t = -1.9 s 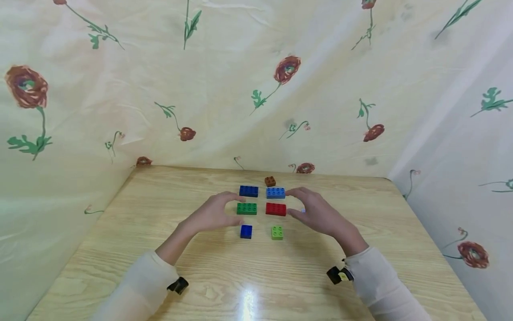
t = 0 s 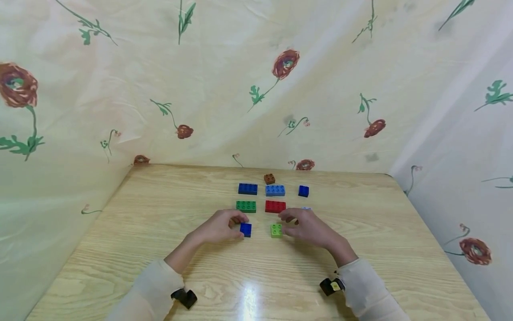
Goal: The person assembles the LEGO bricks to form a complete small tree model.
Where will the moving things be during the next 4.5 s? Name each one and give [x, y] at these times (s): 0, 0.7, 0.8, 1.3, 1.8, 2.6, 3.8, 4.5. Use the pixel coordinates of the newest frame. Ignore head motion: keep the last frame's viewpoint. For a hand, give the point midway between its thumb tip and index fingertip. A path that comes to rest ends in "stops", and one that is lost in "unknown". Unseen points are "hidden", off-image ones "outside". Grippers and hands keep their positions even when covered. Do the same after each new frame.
small dark blue square brick: [246, 230] [245, 229] [245, 229] [250, 230] [256, 229] [262, 233] stops
lime green square brick: [277, 231] [276, 230] [276, 230] [274, 227] [270, 224] [263, 225] stops
left hand: [255, 230] [253, 230] [253, 230] [256, 230] [263, 230] [268, 231] [266, 227] [266, 226]
right hand: [288, 225] [288, 230] [288, 231] [285, 228] [281, 226] [274, 227] stops

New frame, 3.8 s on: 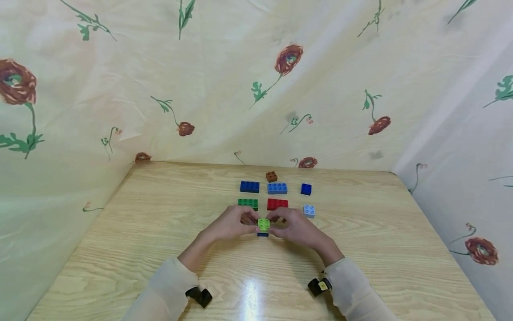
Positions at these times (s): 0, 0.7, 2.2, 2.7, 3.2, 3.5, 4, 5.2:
right hand: [274, 227] [274, 227] [280, 221] [297, 212] [313, 209] [318, 209] [322, 208] [318, 208]

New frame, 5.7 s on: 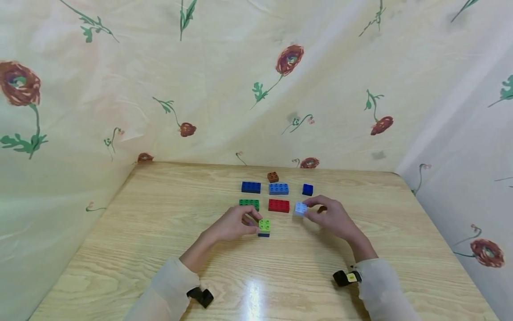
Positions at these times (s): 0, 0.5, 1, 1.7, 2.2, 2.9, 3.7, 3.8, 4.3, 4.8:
pale blue square brick: [301, 210] [294, 207] [285, 209] [274, 215] [267, 220] stops
right hand: [313, 209] [306, 209] [297, 210] [284, 216] [278, 221] stops

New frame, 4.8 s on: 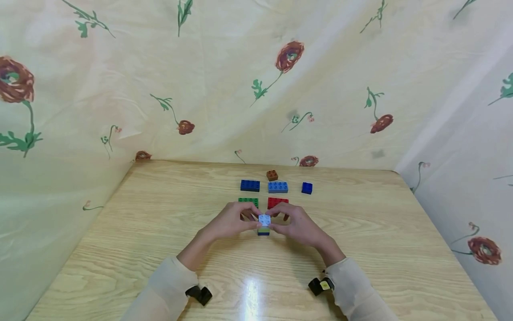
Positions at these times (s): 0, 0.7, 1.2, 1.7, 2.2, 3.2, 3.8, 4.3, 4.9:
long green brick: [248, 201] [248, 201] [248, 201] [248, 201] [250, 204] [248, 199] [253, 207] [255, 214] [255, 214]
left hand: [270, 222] [270, 222] [269, 215] [262, 206] [261, 205] [261, 199] [264, 206] [267, 214] [267, 214]

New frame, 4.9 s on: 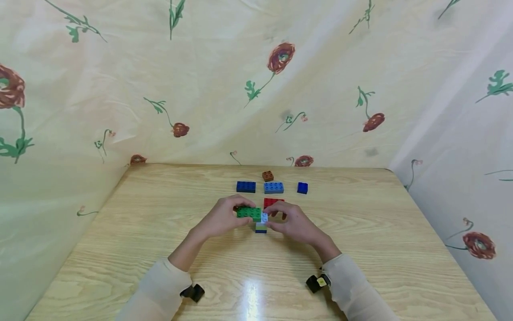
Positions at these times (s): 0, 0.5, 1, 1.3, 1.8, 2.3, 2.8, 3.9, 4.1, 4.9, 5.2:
long red brick: [273, 202] [273, 202] [273, 202] [273, 202] [273, 202] [273, 202] [273, 204] [277, 207] [278, 207] [274, 215] [274, 215]
right hand: [272, 220] [273, 220] [273, 220] [272, 218] [285, 201] [286, 201] [284, 204] [287, 207] [288, 208] [283, 215] [281, 216]

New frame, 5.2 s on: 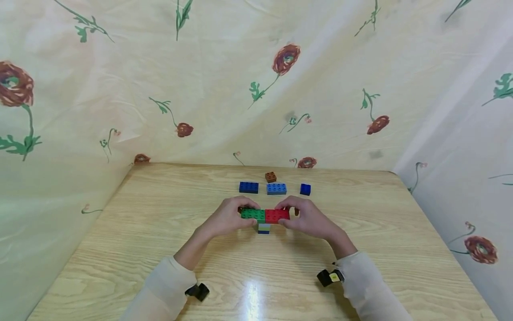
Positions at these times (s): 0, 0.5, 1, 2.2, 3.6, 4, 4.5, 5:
right hand: [285, 217] [276, 216] [275, 217] [276, 217] [293, 192] [294, 185] [292, 184] [288, 188]

